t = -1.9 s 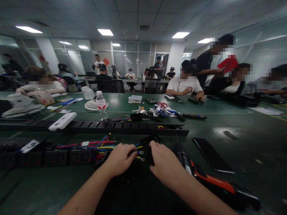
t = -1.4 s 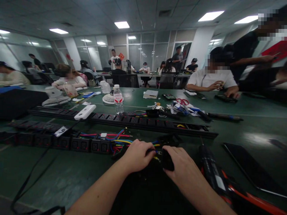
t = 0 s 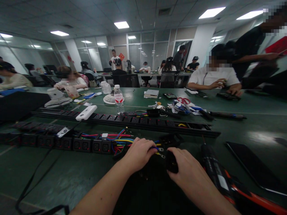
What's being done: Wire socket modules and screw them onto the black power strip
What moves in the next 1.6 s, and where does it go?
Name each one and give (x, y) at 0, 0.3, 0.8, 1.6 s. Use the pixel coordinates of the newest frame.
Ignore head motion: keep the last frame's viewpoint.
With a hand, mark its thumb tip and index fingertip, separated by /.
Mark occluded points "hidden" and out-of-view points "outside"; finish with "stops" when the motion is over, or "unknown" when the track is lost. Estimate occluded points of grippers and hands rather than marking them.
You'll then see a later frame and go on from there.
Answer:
black terminal end module: (171, 161) (170, 160) (162, 161) (157, 161)
blue, yellow and green wire bundle: (155, 150) (155, 151) (151, 153) (147, 153)
left hand: (156, 150)/(155, 150) (156, 150)/(155, 150) (154, 154)/(155, 155) (149, 155)/(156, 150)
right hand: (173, 166)/(167, 155) (171, 165)/(166, 152) (165, 166)/(157, 152) (157, 171)/(156, 152)

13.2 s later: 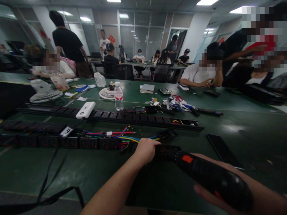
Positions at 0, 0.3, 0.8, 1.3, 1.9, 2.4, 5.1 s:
black and orange cordless drill: (209, 176) (190, 157) (198, 168) (191, 191) (196, 196) (193, 194) hidden
left hand: (155, 146)/(162, 147) (155, 146)/(161, 146) (167, 159)/(160, 146) (164, 160)/(161, 147) (165, 160)/(161, 146) (164, 160)/(162, 146) (166, 158)/(159, 144)
right hand: (199, 186)/(191, 161) (185, 173)/(187, 173) (190, 185)/(191, 180) (198, 213)/(190, 195) (202, 214)/(194, 202) outside/(188, 191) unknown

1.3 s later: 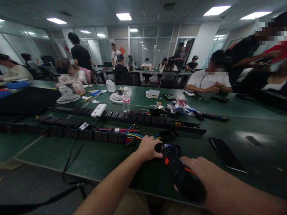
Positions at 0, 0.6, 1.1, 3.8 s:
black and orange cordless drill: (180, 172) (185, 177) (182, 175) hidden
right hand: (184, 186)/(179, 175) (188, 188)/(183, 182) (192, 197)/(179, 174) unknown

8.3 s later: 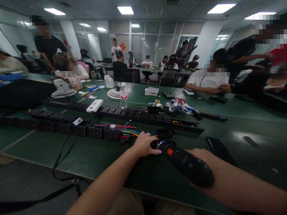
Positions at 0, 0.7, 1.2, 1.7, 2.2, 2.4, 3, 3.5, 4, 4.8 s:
black and orange cordless drill: (188, 165) (196, 172) (192, 170) (190, 169) (191, 169) (192, 170) (197, 168) (196, 168) (185, 170) hidden
right hand: (189, 173)/(183, 168) (194, 185)/(193, 175) (189, 180)/(189, 173) (187, 179)/(187, 168) (188, 179)/(188, 170) (188, 180)/(189, 170) (189, 182)/(189, 169) (190, 180)/(190, 171) (184, 184)/(184, 188) unknown

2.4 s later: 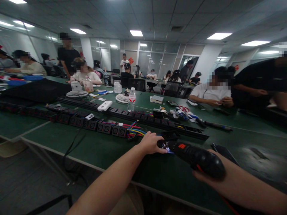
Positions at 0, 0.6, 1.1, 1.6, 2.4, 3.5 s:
black and orange cordless drill: (199, 159) (203, 160) (202, 159) (193, 157) hidden (182, 163)
left hand: (168, 153)/(163, 140) (167, 153)/(163, 141) (168, 153)/(163, 141) (167, 153)/(163, 141) (167, 153)/(163, 140) (163, 148)/(163, 140)
right hand: (195, 167)/(195, 161) (196, 171)/(195, 163) (197, 169)/(196, 163) (192, 169)/(192, 173) unknown

